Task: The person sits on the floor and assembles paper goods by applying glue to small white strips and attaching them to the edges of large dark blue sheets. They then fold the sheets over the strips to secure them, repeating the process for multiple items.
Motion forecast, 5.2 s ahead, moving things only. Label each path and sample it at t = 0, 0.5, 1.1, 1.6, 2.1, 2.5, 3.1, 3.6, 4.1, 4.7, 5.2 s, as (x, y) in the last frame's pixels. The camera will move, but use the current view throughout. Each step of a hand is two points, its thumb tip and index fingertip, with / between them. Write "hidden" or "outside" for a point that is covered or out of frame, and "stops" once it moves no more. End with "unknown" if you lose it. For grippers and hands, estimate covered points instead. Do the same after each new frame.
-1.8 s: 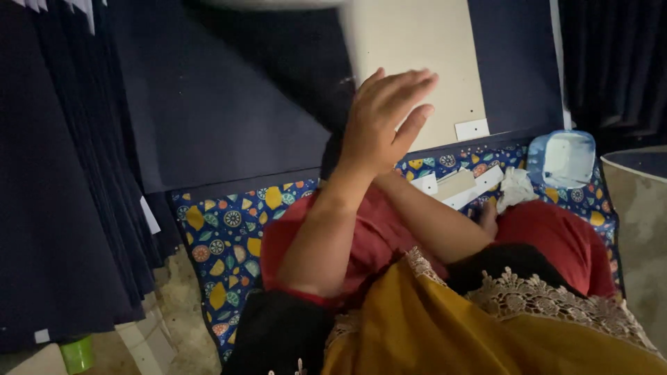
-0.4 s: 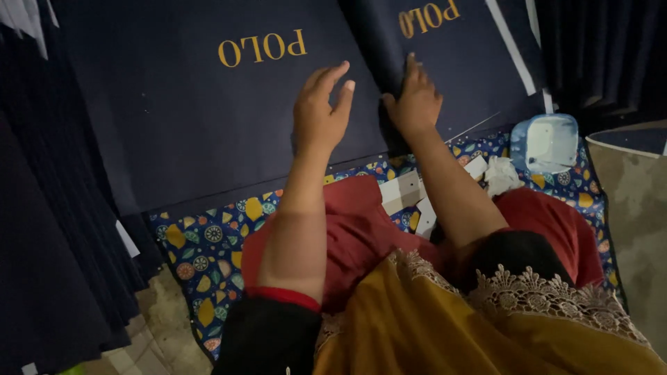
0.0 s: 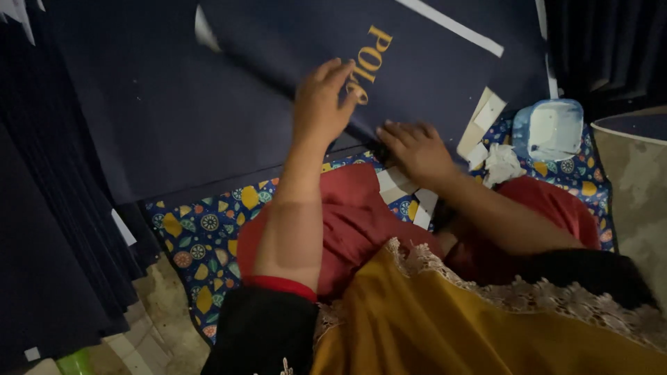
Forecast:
navy POLO paper sheet: (380, 68) (375, 60) (357, 48) (363, 58) (363, 66) (369, 72) (369, 78) stops
left hand: (356, 91)/(352, 62) (357, 105)/(346, 67) (260, 61)/(218, 32) (286, 75)/(249, 38) (361, 129)/(378, 88) (346, 124)/(378, 91) (365, 131)/(376, 106) (371, 128)/(370, 101) (367, 120)/(363, 94) stops
right hand: (395, 152)/(379, 131) (437, 103)/(437, 82) (486, 93)/(491, 79) (506, 87)/(512, 73) (450, 105)/(465, 73) (425, 121)/(422, 96) (424, 126)/(423, 108) (421, 136)/(427, 105) (381, 113)/(390, 85) (449, 104)/(460, 78) (409, 112)/(418, 84)

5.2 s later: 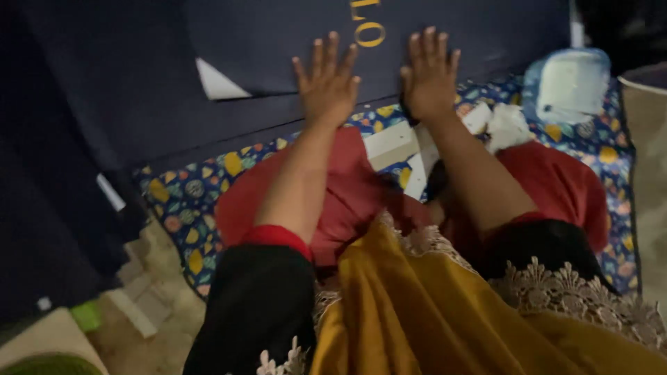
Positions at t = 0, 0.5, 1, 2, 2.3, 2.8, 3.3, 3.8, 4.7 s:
navy POLO paper sheet: (349, 31) (349, 31) (349, 31) (349, 31) (349, 31) outside (333, 59) (273, 114) (14, 230)
left hand: (357, 79)/(353, 46) (341, 72)/(326, 35) (242, 63)/(214, 45) (257, 60)/(215, 46) (257, 58)/(213, 48) (370, 105)/(345, 90) (270, 233)/(226, 197) (228, 281)/(184, 259) (159, 242)/(123, 237)
right hand: (404, 68)/(415, 34) (370, 76)/(371, 43) (366, 77)/(372, 44) (453, 76)/(476, 41) (455, 76)/(483, 42) (376, 121)/(377, 113) (426, 114)/(440, 82) (412, 122)/(417, 101) (179, 249)/(173, 232)

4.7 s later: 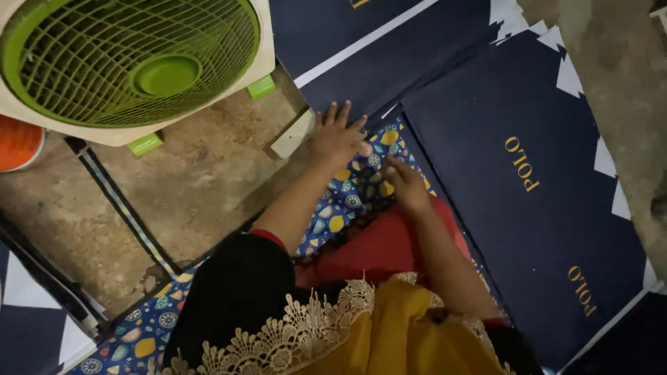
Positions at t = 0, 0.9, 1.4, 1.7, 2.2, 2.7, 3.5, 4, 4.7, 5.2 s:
navy POLO paper sheet: (349, 36) (412, 61) stops
navy POLO paper sheet: (537, 198) (537, 198) (537, 198) (537, 198) (537, 198) (517, 204) (522, 200) (550, 207) (620, 238) (523, 215)
left hand: (361, 143)/(365, 118) (390, 140)/(387, 119) (495, 299)/(512, 298) (491, 294)/(517, 297) (489, 287)/(509, 287) (489, 284)/(505, 282) (506, 272)/(516, 273) (594, 300)/(610, 302) (624, 225)/(620, 181) (469, 205)/(448, 180)
right hand: (385, 167)/(386, 157) (477, 265)/(480, 256) (483, 322)/(489, 313) (499, 317)/(495, 307) (515, 330)/(505, 313) (514, 322)/(506, 311) (513, 323)/(508, 312) (503, 318)/(523, 317) (615, 352)/(629, 348) (498, 303)/(513, 302)

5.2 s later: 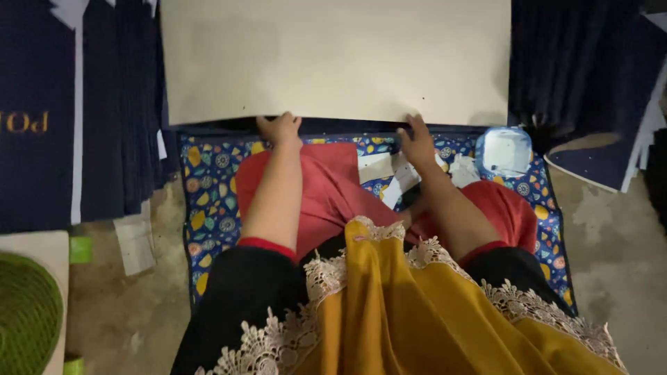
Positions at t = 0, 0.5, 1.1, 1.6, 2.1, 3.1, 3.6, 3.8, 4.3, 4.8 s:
navy POLO paper sheet: (339, 57) (329, 82) (325, 81) (312, 77) (295, 58) (294, 60) (288, 59) (293, 54) (299, 55) (296, 58)
left hand: (285, 109)/(259, 112) (279, 120)/(269, 117) (364, 131)/(373, 115) (366, 127)/(370, 112) (365, 96)/(372, 98) (378, 106)/(381, 106) (372, 99)/(376, 98) (378, 115)/(382, 94) (387, 99)/(389, 92) (388, 102)/(388, 98)
right hand: (399, 129)/(407, 114) (408, 147)/(411, 139) (408, 134)/(412, 130) (397, 135)/(395, 133) (392, 103)/(393, 94) (387, 98)/(393, 94) (394, 100)/(396, 102) (409, 93)/(417, 96) (401, 91)/(410, 77) (397, 92)/(401, 85)

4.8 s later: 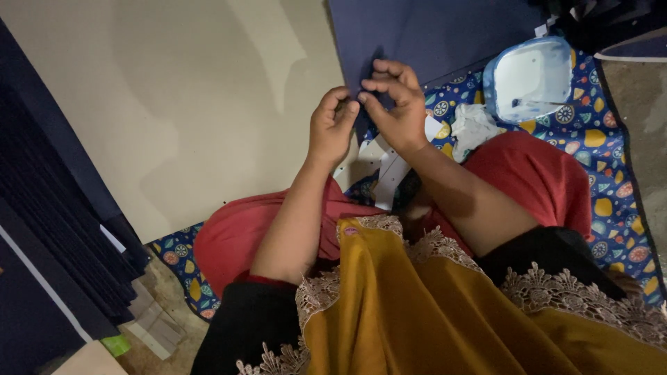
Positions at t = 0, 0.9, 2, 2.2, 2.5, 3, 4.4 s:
navy POLO paper sheet: (208, 99) (212, 100) (248, 60) (202, 140) (239, 216) (308, 253) (262, 201)
left hand: (356, 103)/(353, 93) (354, 101)/(356, 90) (213, 158)/(222, 154) (223, 174)/(218, 168) (263, 205)/(278, 183) (312, 236)/(322, 197) (236, 217)/(234, 216)
right hand: (363, 92)/(364, 82) (391, 89)/(380, 89) outside outside (334, 175)/(338, 168) (350, 219)/(350, 217) (380, 157)/(379, 135)

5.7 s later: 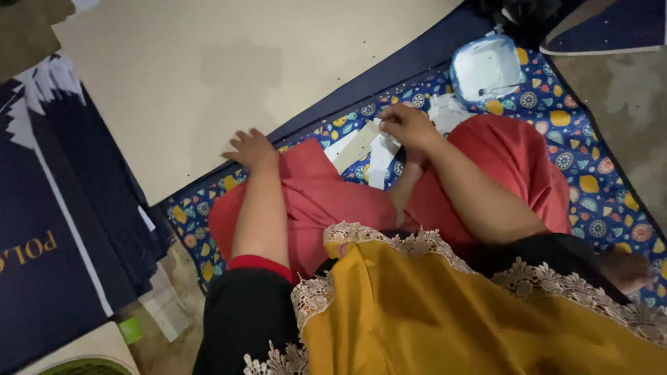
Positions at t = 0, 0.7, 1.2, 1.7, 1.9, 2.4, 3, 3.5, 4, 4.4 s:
navy POLO paper sheet: (240, 68) (237, 97) (242, 98) (244, 93) stops
small cardboard strip: (355, 147) (355, 147) (355, 147) (352, 136) (369, 140) (335, 125) (355, 135) stops
left hand: (260, 141)/(255, 128) (287, 142)/(283, 133) (295, 137)/(293, 131) (351, 161)/(341, 144) (369, 164)/(356, 142) (330, 159)/(327, 150) (342, 159)/(336, 151) stops
right hand: (380, 126)/(381, 115) (377, 128)/(375, 119) (382, 133)/(383, 132) (373, 131)/(374, 121) (362, 139)/(367, 126) (505, 70)/(498, 73) (493, 79)/(501, 73) (510, 72)/(514, 71) (506, 71)/(511, 75) (495, 75)/(499, 76)

